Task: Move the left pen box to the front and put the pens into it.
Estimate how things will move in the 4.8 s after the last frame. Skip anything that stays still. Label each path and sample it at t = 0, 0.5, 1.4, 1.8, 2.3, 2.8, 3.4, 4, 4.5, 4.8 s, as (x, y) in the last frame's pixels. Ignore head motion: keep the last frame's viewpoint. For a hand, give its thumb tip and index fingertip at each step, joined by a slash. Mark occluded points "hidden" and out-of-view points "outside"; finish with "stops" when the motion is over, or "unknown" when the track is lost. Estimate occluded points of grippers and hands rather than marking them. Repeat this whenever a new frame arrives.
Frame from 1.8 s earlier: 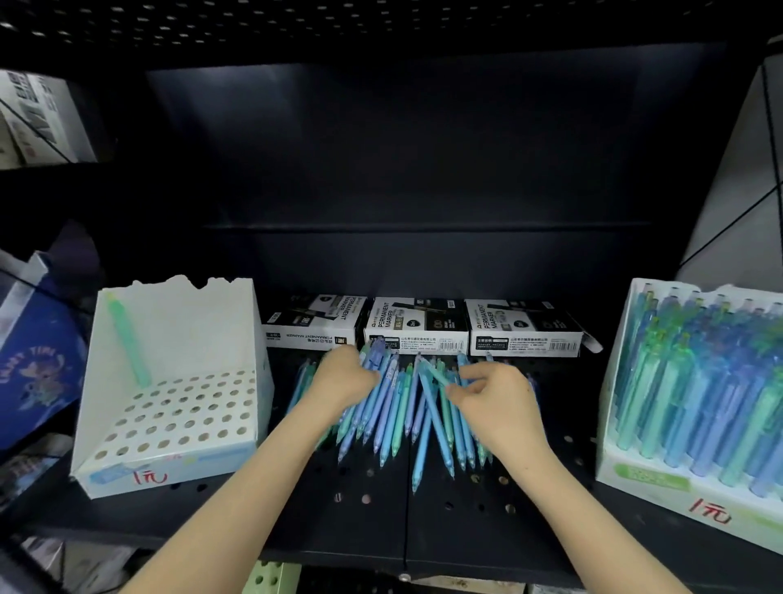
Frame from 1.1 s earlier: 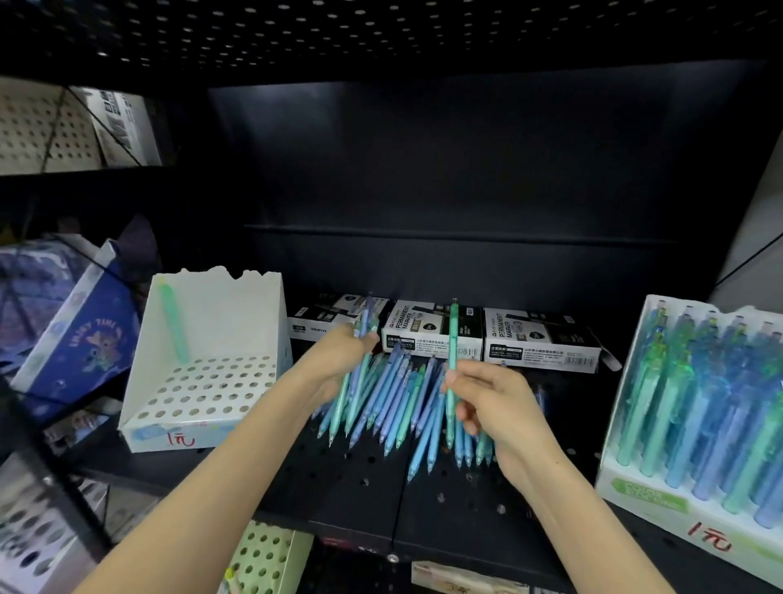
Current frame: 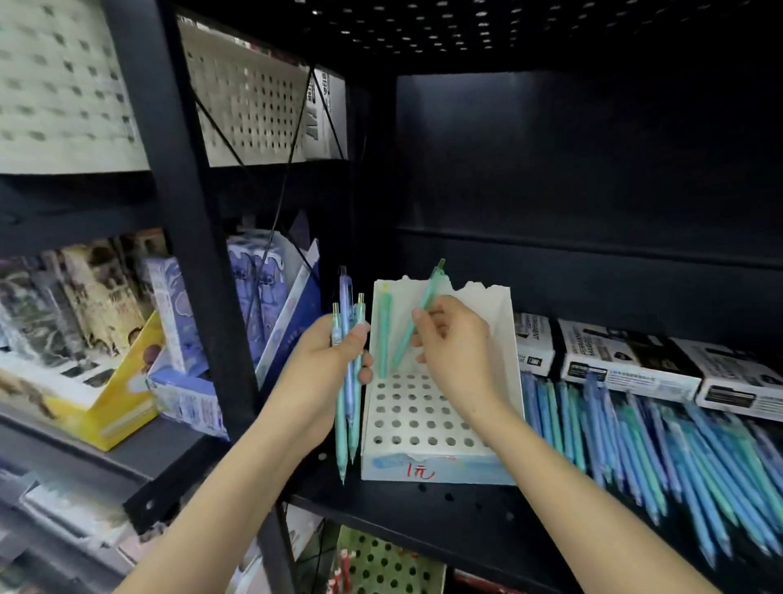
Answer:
green pen: (416, 318) (399, 335) (394, 328) stops
green pen: (357, 377) (358, 370) (449, 315) (421, 332) (409, 330) stops
purple pen: (347, 343) (353, 342) (359, 317) (358, 328) (375, 326) (490, 264) (433, 332) (427, 329) stops
green pen: (339, 392) (337, 393) (332, 376) (330, 386) (339, 385) (348, 319) (390, 324) (431, 328) (465, 324) (458, 320)
left hand: (364, 324)/(369, 326) (372, 320)/(383, 325) (371, 304)/(387, 303) (365, 311)/(372, 321) (384, 314)/(389, 328) (372, 300)/(394, 300) (371, 304)/(407, 309) (423, 343)/(419, 333) (403, 341)/(378, 285) (388, 333)/(370, 284)
right hand: (417, 305)/(416, 321) (398, 332)/(404, 345) (482, 268)/(463, 266) (429, 289)/(426, 279) (410, 270)/(401, 291) (526, 230)/(504, 240) (444, 299)/(444, 321) (419, 323)/(413, 345) (473, 286)/(470, 295) (464, 279)/(464, 290)

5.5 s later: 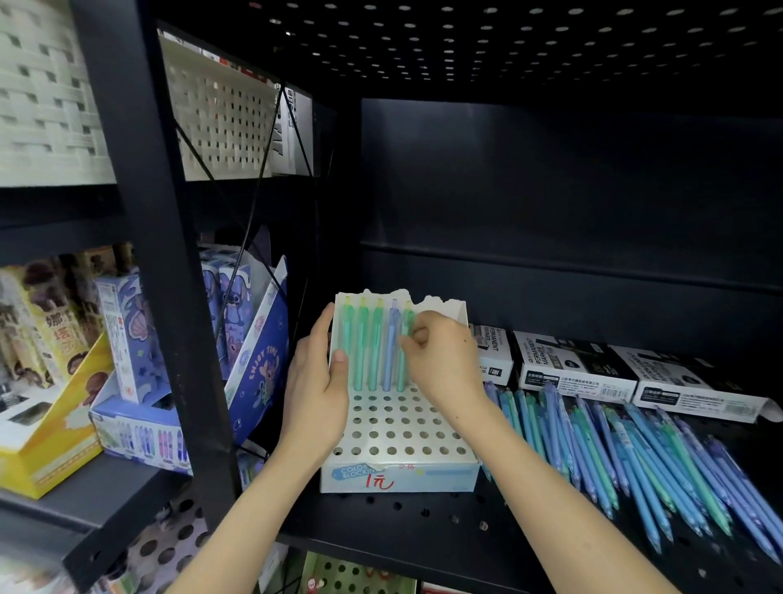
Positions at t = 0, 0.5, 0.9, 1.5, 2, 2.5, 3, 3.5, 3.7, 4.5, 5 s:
purple pen: hidden hidden hidden hidden (681, 443) (650, 383) (498, 402) (470, 432) (475, 357) (421, 349) (424, 352)
blue pen: hidden hidden hidden hidden (528, 423) (560, 415) (447, 395) (422, 374) (388, 358) (354, 367) (385, 375)
purple pen: hidden hidden hidden hidden (531, 417) (568, 428) (448, 403) (415, 374) (377, 371) (339, 388) (370, 388)
left hand: (344, 344)/(341, 298) (417, 354)/(412, 310) (575, 405)/(555, 367) (575, 423)/(570, 419) (558, 396)/(542, 392) (564, 361)/(577, 373) (493, 346)/(479, 352) (472, 368)/(467, 372) (432, 330)/(431, 342) (365, 327)/(375, 330) (410, 344)/(418, 346)
right hand: (410, 334)/(409, 343) (618, 399)/(625, 388) (657, 447)/(688, 430) (665, 438)/(669, 414) (689, 437)/(675, 419) (695, 409)/(667, 392) (513, 423)/(492, 436) (451, 339)/(443, 355) (500, 266)/(490, 278) (419, 293)/(425, 298) (396, 314)/(397, 322)

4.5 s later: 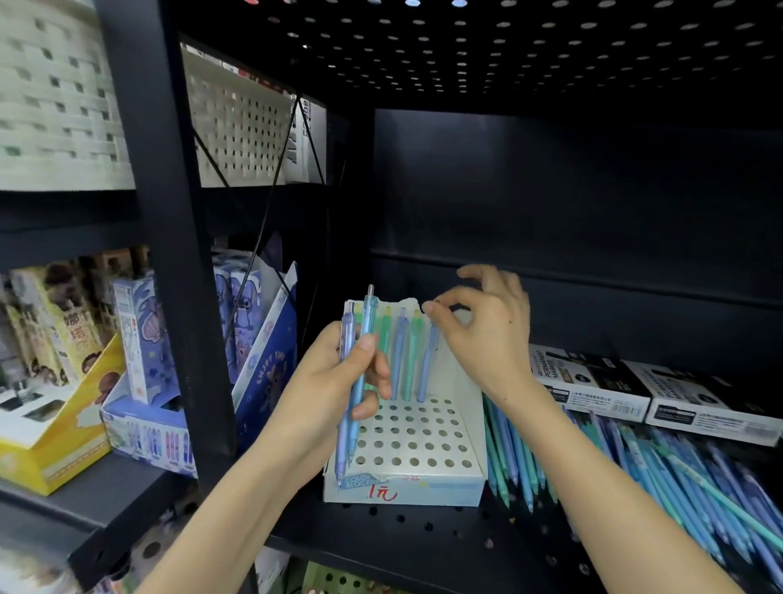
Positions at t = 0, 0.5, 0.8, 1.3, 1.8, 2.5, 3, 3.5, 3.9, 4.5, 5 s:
blue pen: (361, 374) (391, 383) (497, 324) (455, 352) (442, 360) stops
purple pen: (345, 394) (375, 395) (353, 347) (368, 333) (378, 343) (509, 327) (463, 356) stops
green pen: (722, 496) (722, 496) (722, 496) (722, 496) (722, 496) (722, 496) (722, 496) (722, 496) (722, 496) (697, 476) (701, 473)
left hand: (372, 334)/(382, 337) (417, 352)/(426, 354) (378, 335)/(399, 335) (369, 337)/(387, 332) (385, 349)/(398, 329) (373, 368)/(351, 332) (373, 395)/(348, 338) (385, 405)/(344, 335) (387, 399)/(346, 348) (553, 426)/(507, 380) (546, 440)/(482, 382)
right hand: (428, 301)/(434, 306) (404, 322)/(405, 329) (533, 271)/(524, 278) (465, 307)/(464, 310) (444, 322)/(448, 325) (549, 285)/(544, 291) (471, 317)/(472, 331) (460, 319)/(463, 326) (558, 381)/(563, 360) (671, 463)/(695, 478) (685, 456)/(688, 480)

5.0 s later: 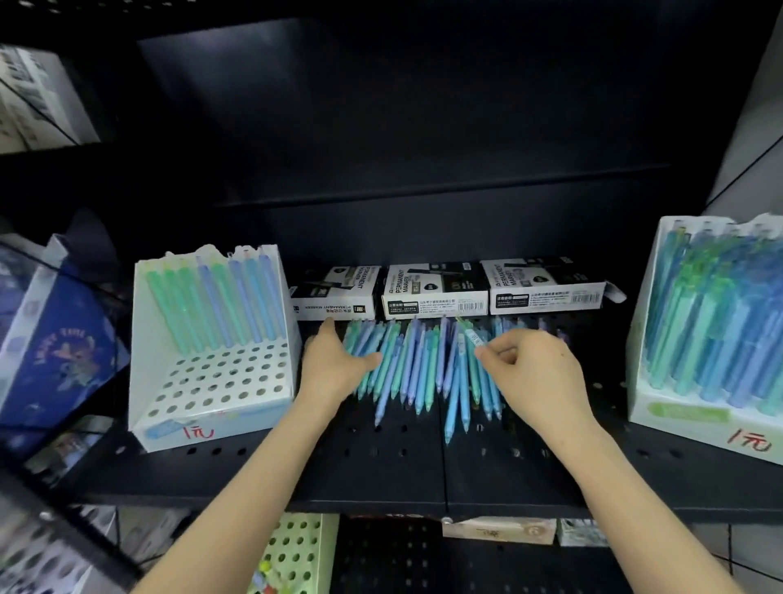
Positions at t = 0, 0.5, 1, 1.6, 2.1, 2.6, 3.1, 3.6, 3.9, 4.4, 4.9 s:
green pen: (483, 349) (493, 349) (451, 319) (260, 280) (272, 302) (270, 304) (276, 306) stops
blue pen: hidden (350, 332) (277, 335) (150, 374) (169, 383) (163, 379) (227, 262) (250, 303) (260, 307) stops
green pen: hidden (347, 336) (271, 334) (136, 374) (157, 383) (153, 381) (132, 382) (140, 349) (142, 327) (222, 265) (245, 304)
left hand: (383, 352)/(328, 313) (357, 325)/(356, 343) (292, 292)/(303, 300) (148, 324)/(162, 322) (164, 331)/(183, 329) (166, 336)/(190, 336) (141, 335)/(162, 334) (120, 328)/(154, 348) (122, 332)/(141, 341) (125, 341)/(120, 299) (179, 354)/(124, 299)
right hand: (479, 337)/(491, 358) (481, 328)/(480, 340) (448, 299)/(451, 298) (272, 248)/(262, 253) (263, 275)/(269, 282) (248, 261)/(251, 261) (242, 205)/(237, 212) (239, 254)/(252, 262) (233, 264)/(244, 245) (226, 214)/(221, 216) (237, 255)/(241, 254)

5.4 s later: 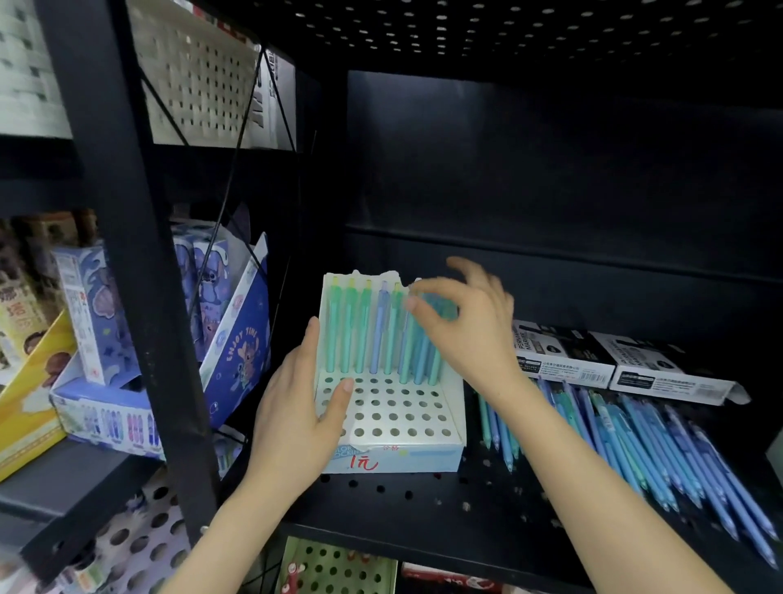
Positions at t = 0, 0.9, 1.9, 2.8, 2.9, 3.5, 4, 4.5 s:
purple pen: hidden (689, 467) (691, 468) (550, 386) (503, 375) (414, 324) (405, 329) (396, 337)
green pen: hidden hidden (473, 415) (356, 348) (326, 350) (313, 317) (318, 315) (326, 313)
left hand: (353, 377)/(319, 309) (537, 377)/(518, 345) (508, 396)/(496, 390) (375, 298)/(384, 309) (341, 304)/(359, 306) (314, 313)/(332, 310) (318, 311)/(335, 309) (321, 318)/(337, 314)
right hand: (410, 296)/(408, 287) (654, 433)/(685, 416) (674, 433)/(719, 470) (573, 306)/(557, 304) (537, 296)/(516, 303) (436, 275)/(416, 276) (430, 275)/(409, 271) (403, 282)/(398, 281)

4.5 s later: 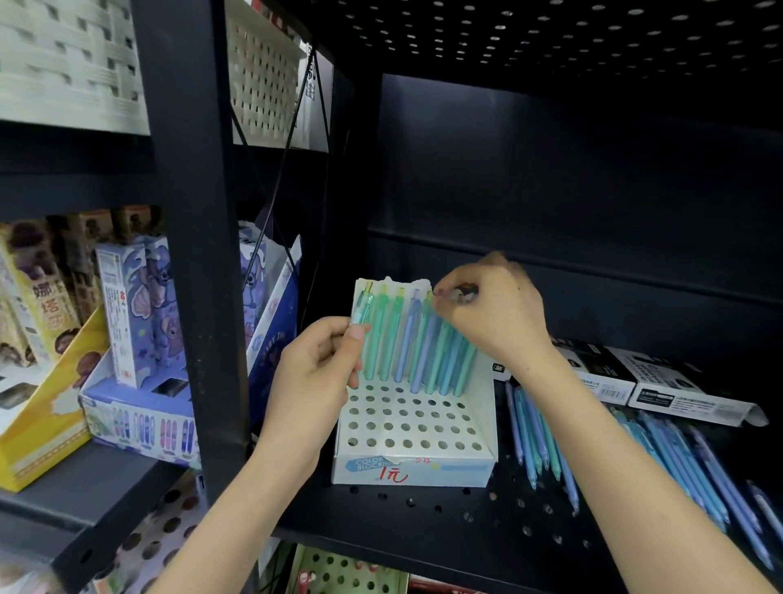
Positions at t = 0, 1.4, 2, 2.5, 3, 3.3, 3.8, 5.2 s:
green pen: (360, 321) (415, 344) (405, 342) (405, 342) (405, 342) (405, 342) (405, 342) hidden
purple pen: (767, 508) (767, 508) (767, 508) (741, 478) (753, 505) (746, 497) (760, 504) (420, 341)
bunch of blue and purple pens: hidden hidden hidden hidden (521, 429) (519, 434) (518, 434) (330, 397)
left hand: (357, 326)/(373, 323) (358, 369)/(349, 314) (351, 366)/(343, 311) (575, 408)/(583, 382) (561, 433)/(510, 380) (548, 438)/(510, 407) (524, 404)/(534, 416) (345, 347)/(361, 346)
right hand: (436, 291)/(430, 291) (420, 287)/(433, 306) (468, 325)/(473, 310) (722, 501)/(759, 502) (703, 483)/(729, 456) (698, 472)/(716, 448) (714, 466)/(726, 450) (417, 309)/(421, 291)

